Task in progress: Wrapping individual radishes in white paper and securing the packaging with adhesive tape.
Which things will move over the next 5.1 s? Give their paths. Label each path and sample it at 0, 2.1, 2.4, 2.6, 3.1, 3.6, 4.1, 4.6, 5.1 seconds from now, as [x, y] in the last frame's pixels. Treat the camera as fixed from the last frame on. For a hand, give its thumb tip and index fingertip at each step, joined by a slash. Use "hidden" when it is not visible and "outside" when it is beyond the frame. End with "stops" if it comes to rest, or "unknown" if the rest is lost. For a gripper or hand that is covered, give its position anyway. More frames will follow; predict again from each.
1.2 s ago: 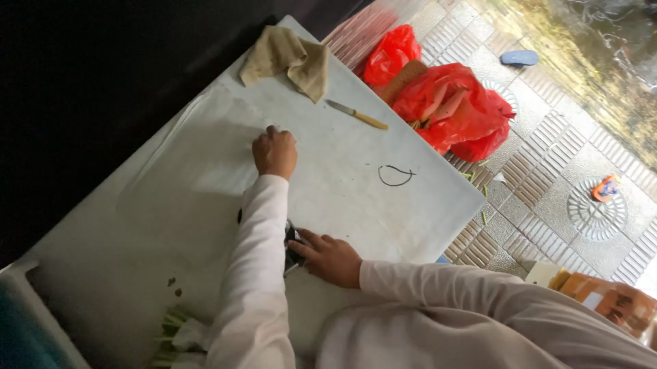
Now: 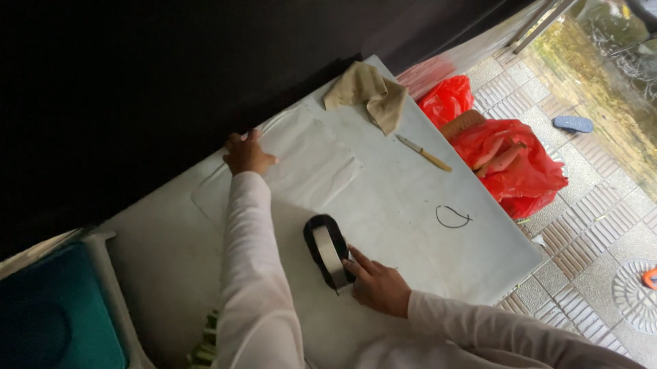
black tape dispenser: [328, 252] [318, 240] stops
white paper sheet: [287, 169] hidden hidden [456, 209] [400, 258] [416, 244] [409, 250] stops
white radish with green stalks: hidden hidden hidden hidden [487, 172] [496, 168] [550, 141] [603, 140] outside
right hand: [357, 290]/[345, 262] [412, 244]/[406, 234] [528, 156]/[518, 154] [500, 188]/[495, 190] [481, 186]/[472, 175] [489, 167]/[485, 159] [555, 134]/[551, 112] [591, 158]/[583, 141] [619, 200]/[616, 173]

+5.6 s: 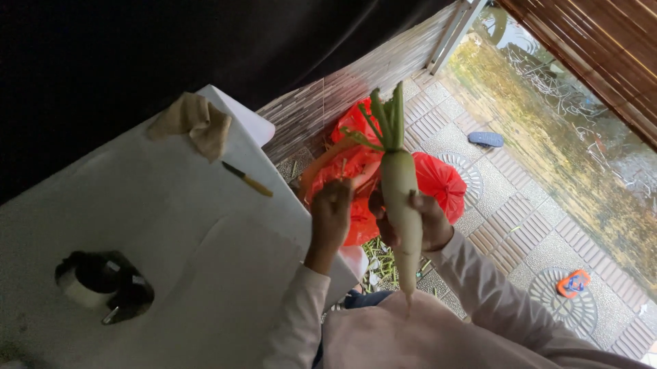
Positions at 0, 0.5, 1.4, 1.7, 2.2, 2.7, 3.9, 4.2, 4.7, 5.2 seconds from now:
white paper sheet: [236, 282] [236, 282] [236, 282] [236, 282] [236, 282] [236, 282] [233, 277] [233, 279] [235, 272] [233, 263]
white radish with green stalks: [401, 205] [350, 199] [260, 233] [271, 186] [229, 315] [239, 321] [227, 317] [229, 317] [226, 312] [215, 301]
left hand: [359, 186]/[364, 187] [345, 254]/[357, 245] [290, 286]/[282, 275] [264, 327]/[275, 341] outside outside/[239, 367] [217, 320]/[213, 319] [237, 330]/[222, 323] [233, 325]/[215, 315] [204, 313]/[199, 313]
right hand: [408, 202]/[377, 194] [378, 176]/[330, 177] [258, 243]/[244, 223] [275, 184]/[265, 173] [240, 322]/[216, 303] [249, 333]/[235, 318] [243, 319]/[224, 315] [240, 317]/[221, 312] [241, 311]/[219, 305] [227, 304]/[207, 286]

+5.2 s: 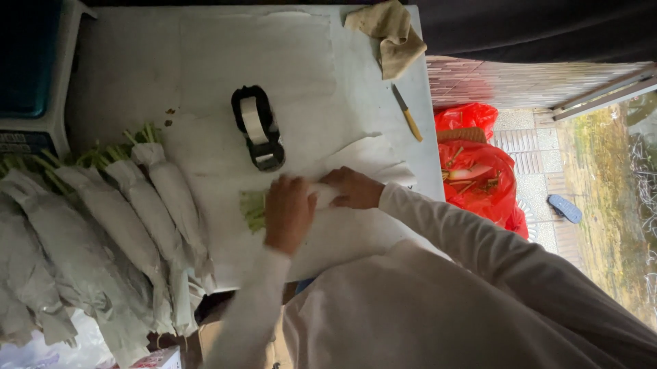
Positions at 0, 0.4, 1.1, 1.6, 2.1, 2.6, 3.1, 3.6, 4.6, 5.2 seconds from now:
white paper sheet: [344, 174] [318, 205] [346, 214] [372, 161] [367, 173] [355, 200] [354, 191] [393, 216] [347, 136] [282, 162]
white radish with green stalks: [320, 197] [303, 215] [356, 179] [387, 142] [389, 153] [395, 166] [393, 165] [403, 193] [358, 102] [278, 143]
left hand: [313, 201]/[305, 198] [324, 217]/[310, 198] [359, 214]/[371, 187] [373, 212]/[367, 172] [330, 212]/[315, 210] [298, 200]/[289, 195] [389, 215]/[387, 174] [377, 275]/[397, 257] [345, 238]/[340, 269] [276, 170]/[268, 160]
right hand: [326, 205]/[314, 180] [324, 229]/[321, 200] [372, 201]/[327, 155] [376, 116]/[367, 130] [396, 116]/[393, 120] [408, 127]/[401, 132] [406, 134]/[401, 131] [417, 159]/[416, 153] [337, 134]/[326, 123] [268, 163]/[271, 165]

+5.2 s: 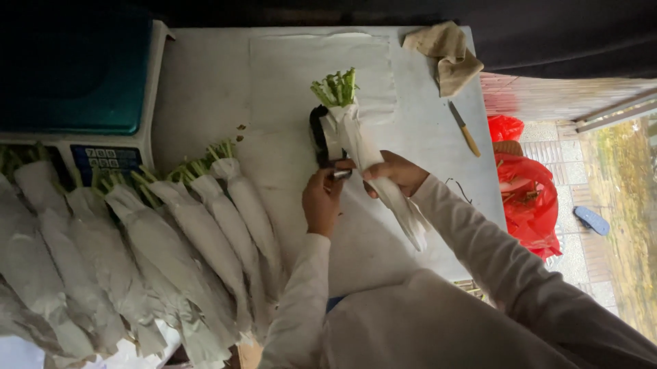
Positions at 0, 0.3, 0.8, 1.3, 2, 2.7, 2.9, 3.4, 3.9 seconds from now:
white paper sheet: [376, 174] [387, 188] [408, 209] [419, 198] [394, 188] [384, 179] [384, 179] [393, 207] [394, 210]
white radish with green stalks: [365, 156] [377, 170] [397, 188] [407, 180] [384, 191] [374, 181] [374, 181] [384, 211] [385, 214]
strip of clear tape: hidden hidden [344, 189] [368, 200] [361, 198] [349, 188] [349, 187] [355, 205] [360, 209]
left hand: [341, 181]/[333, 171] [340, 182]/[336, 172] [339, 191]/[345, 192] [375, 208]/[385, 211] [371, 206]/[382, 206] [349, 197]/[353, 197] [347, 199]/[347, 203] [345, 186]/[346, 186] [363, 194]/[355, 218]
right hand: [358, 175]/[355, 177] [369, 192]/[358, 191] [396, 215]/[375, 209] [399, 201]/[394, 188] [411, 206]/[386, 186] [400, 194]/[375, 175] [400, 195]/[375, 177] [413, 217]/[386, 204] [414, 220]/[389, 206]

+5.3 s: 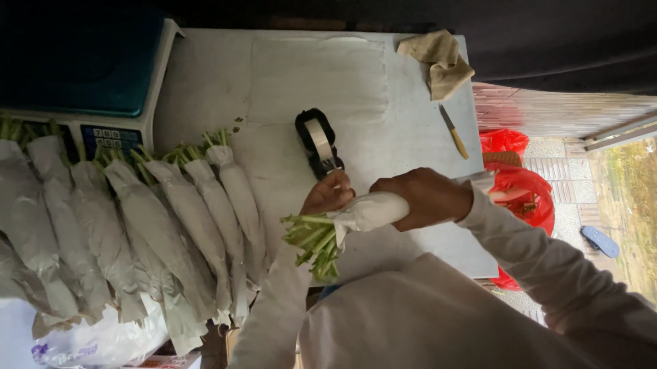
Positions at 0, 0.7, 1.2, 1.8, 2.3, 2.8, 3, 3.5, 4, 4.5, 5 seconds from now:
white paper sheet: [388, 207] [383, 184] [397, 199] [404, 119] [388, 170] [376, 215] [372, 208] [352, 155] [362, 181] [365, 183] [409, 178]
white radish with green stalks: [375, 211] [371, 172] [388, 188] [416, 100] [406, 157] [397, 210] [393, 201] [367, 172] [380, 195] [382, 200] [427, 183]
strip of clear tape: [344, 203] [346, 165] [363, 170] hidden hidden hidden hidden hidden hidden hidden hidden
left hand: [351, 198]/[349, 189] [341, 179]/[336, 173] [366, 183]/[350, 164] [370, 171]/[361, 147] [357, 187]/[351, 177] [357, 222]/[353, 217] [323, 215]/[321, 207] [336, 180]/[328, 170] [335, 181]/[331, 171] [350, 206]/[355, 206] [338, 202]/[346, 198]
right hand: [397, 221]/[372, 195] [374, 214]/[363, 190] [402, 228]/[379, 215] [395, 129]/[383, 115] [390, 157]/[386, 156] [388, 232]/[366, 197] [398, 216]/[371, 190] [350, 179]/[344, 172] [374, 215]/[368, 216] [366, 214]/[360, 213] [421, 204]/[409, 176]

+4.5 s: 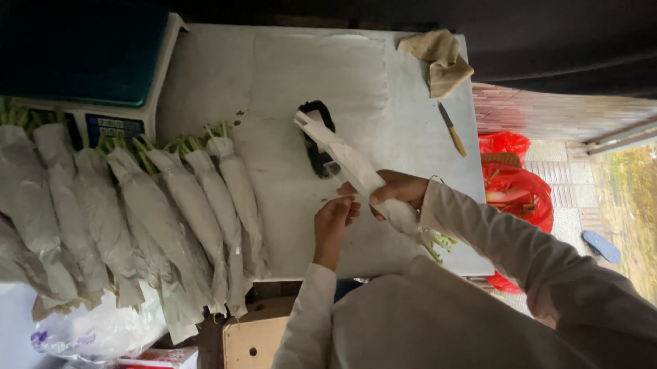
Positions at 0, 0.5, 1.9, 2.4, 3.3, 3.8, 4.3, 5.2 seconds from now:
white paper sheet: [361, 174] [406, 173] [357, 176] [356, 181] [359, 201] [361, 212] [363, 222] [331, 220]
white radish with green stalks: [378, 192] [424, 178] [380, 173] [380, 178] [385, 192] [388, 200] [394, 209] [355, 211]
strip of clear tape: [341, 187] [335, 182] [334, 181] [333, 179] [338, 195] [341, 204] [338, 222] [313, 230]
left hand: [347, 199]/[352, 200] [335, 194]/[343, 191] [334, 188]/[337, 185] [332, 176]/[326, 168] [338, 177]/[344, 188] [340, 193]/[340, 204] [337, 210]/[341, 210] [321, 239]/[330, 241]
right hand: [362, 205]/[356, 205] [417, 198]/[406, 171] [368, 190]/[352, 182] [369, 198]/[358, 188] [374, 207]/[365, 199] [379, 223]/[367, 212] [387, 221]/[355, 206] [351, 229]/[325, 203]

